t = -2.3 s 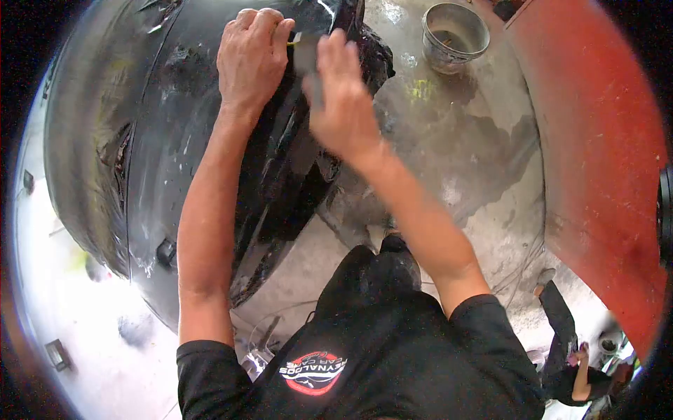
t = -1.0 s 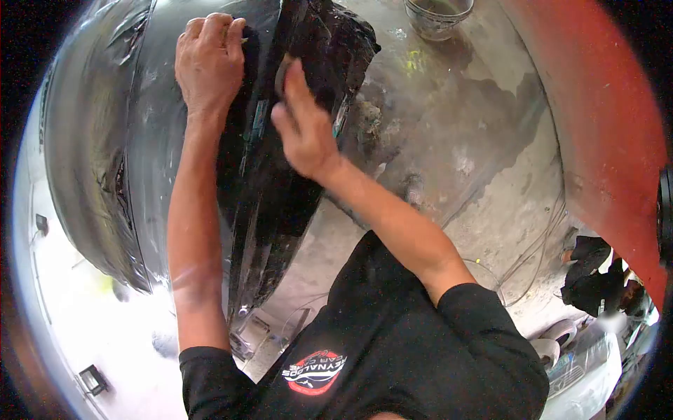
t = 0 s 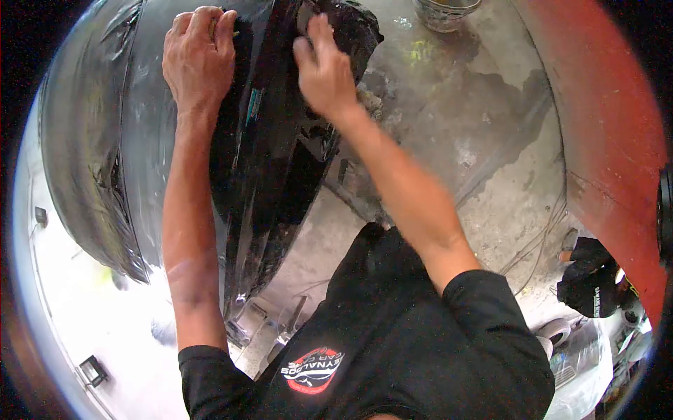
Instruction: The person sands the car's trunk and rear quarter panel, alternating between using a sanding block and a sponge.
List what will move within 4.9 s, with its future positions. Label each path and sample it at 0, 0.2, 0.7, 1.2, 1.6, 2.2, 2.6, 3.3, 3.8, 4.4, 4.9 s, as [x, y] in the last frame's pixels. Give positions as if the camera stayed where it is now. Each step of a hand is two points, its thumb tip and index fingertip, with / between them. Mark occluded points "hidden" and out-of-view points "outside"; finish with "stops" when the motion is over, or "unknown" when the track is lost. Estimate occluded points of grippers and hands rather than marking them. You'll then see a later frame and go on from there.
gray sandpaper sanding pad: [307, 31] [299, 54] [271, 178] [280, 135] [308, 54] [266, 173] [296, 107] [248, 245] [260, 185] [300, 23] [306, 37]
yellow sponge cloth: hidden hidden [217, 25] hidden hidden hidden hidden hidden hidden [216, 67] [221, 55]
left hand: [232, 12]/[218, 15] [232, 11]/[219, 13] [237, 11]/[221, 10] [236, 14]/[220, 20] [246, 20]/[231, 22] [230, 66]/[218, 66] [228, 64]/[219, 64] [228, 62]/[218, 62] [237, 54]/[222, 44] [235, 53]/[224, 51] [233, 50]/[225, 49]
right hand: [293, 49]/[314, 24] [287, 79]/[311, 42] [267, 196]/[282, 153] [274, 157]/[294, 116] [296, 70]/[318, 32] [258, 196]/[275, 159] [271, 109]/[287, 74] [244, 253]/[252, 219] [254, 195]/[272, 150] [294, 40]/[306, 11] [302, 64]/[309, 23]

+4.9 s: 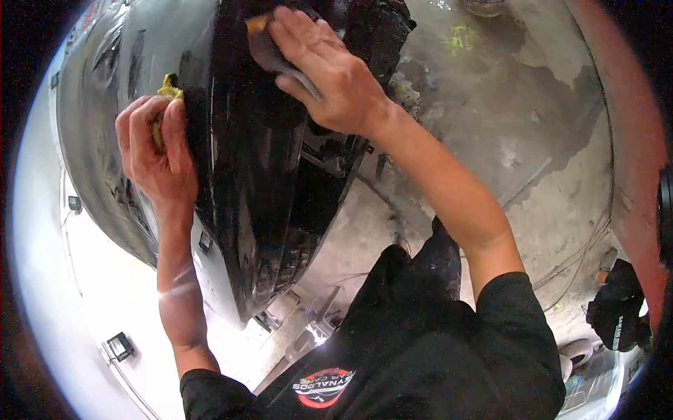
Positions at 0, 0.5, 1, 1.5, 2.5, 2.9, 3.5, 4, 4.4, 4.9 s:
gray sandpaper sanding pad: [273, 50] [280, 39] [269, 50] [243, 5] [288, 45] [286, 34] [277, 97] [246, 8] [241, 23] [235, 3]
yellow sponge cloth: [164, 109] [169, 100] stops
right hand: [276, 87]/[273, 30] [290, 77]/[280, 15] [275, 83]/[267, 16] [234, 55]/outside [287, 76]/[292, 18] [282, 72]/[298, 9] [274, 126]/[280, 54] [229, 61]/outside [233, 79]/[252, 7] [220, 59]/outside

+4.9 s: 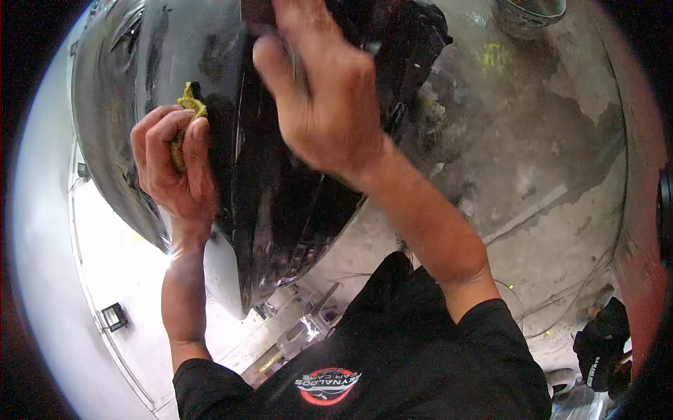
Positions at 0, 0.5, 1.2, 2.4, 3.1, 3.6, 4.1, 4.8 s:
gray sandpaper sanding pad: [268, 21] [272, 119] [279, 75] [262, 254] [274, 241] [296, 190] [291, 182] [265, 259]
yellow sponge cloth: [188, 115] [189, 119] [188, 117] hidden hidden hidden [187, 229] hidden
left hand: [199, 117]/[190, 113] [199, 120]/[189, 115] [200, 117]/[190, 113] [199, 230]/[192, 222] [196, 227]/[190, 220] [196, 226]/[188, 219] [195, 230]/[187, 222] [192, 220]/[182, 212]
right hand: [249, 89]/[281, 1] [250, 185]/[284, 100] [252, 138]/[288, 55] [247, 272]/[267, 236] [263, 255]/[279, 229] [279, 204]/[303, 163] [276, 198]/[294, 155] [248, 267]/[263, 232]

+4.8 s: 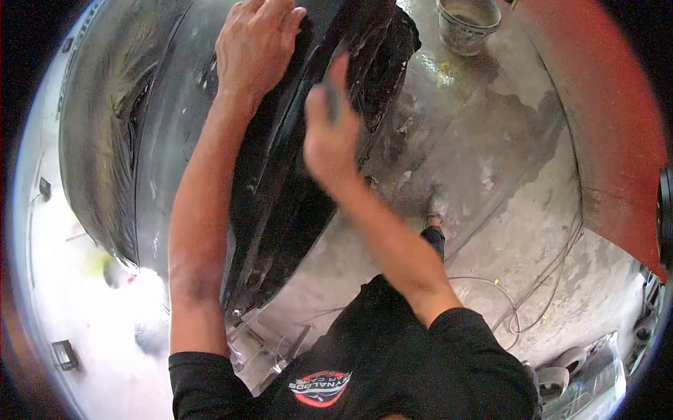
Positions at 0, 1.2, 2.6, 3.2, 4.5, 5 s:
gray sandpaper sanding pad: [331, 89] outside outside outside outside outside
yellow sponge cloth: hidden [290, 7] [292, 6] [287, 5] outside [238, 15]
left hand: [301, 8]/[287, 7] [295, 13]/[289, 9] [296, 13]/[292, 8] [291, 12]/[287, 7] [286, 1]/[273, 5] [289, 6]/[273, 6]
right hand: [312, 91]/[340, 58] outside [373, 10]/outside outside outside outside

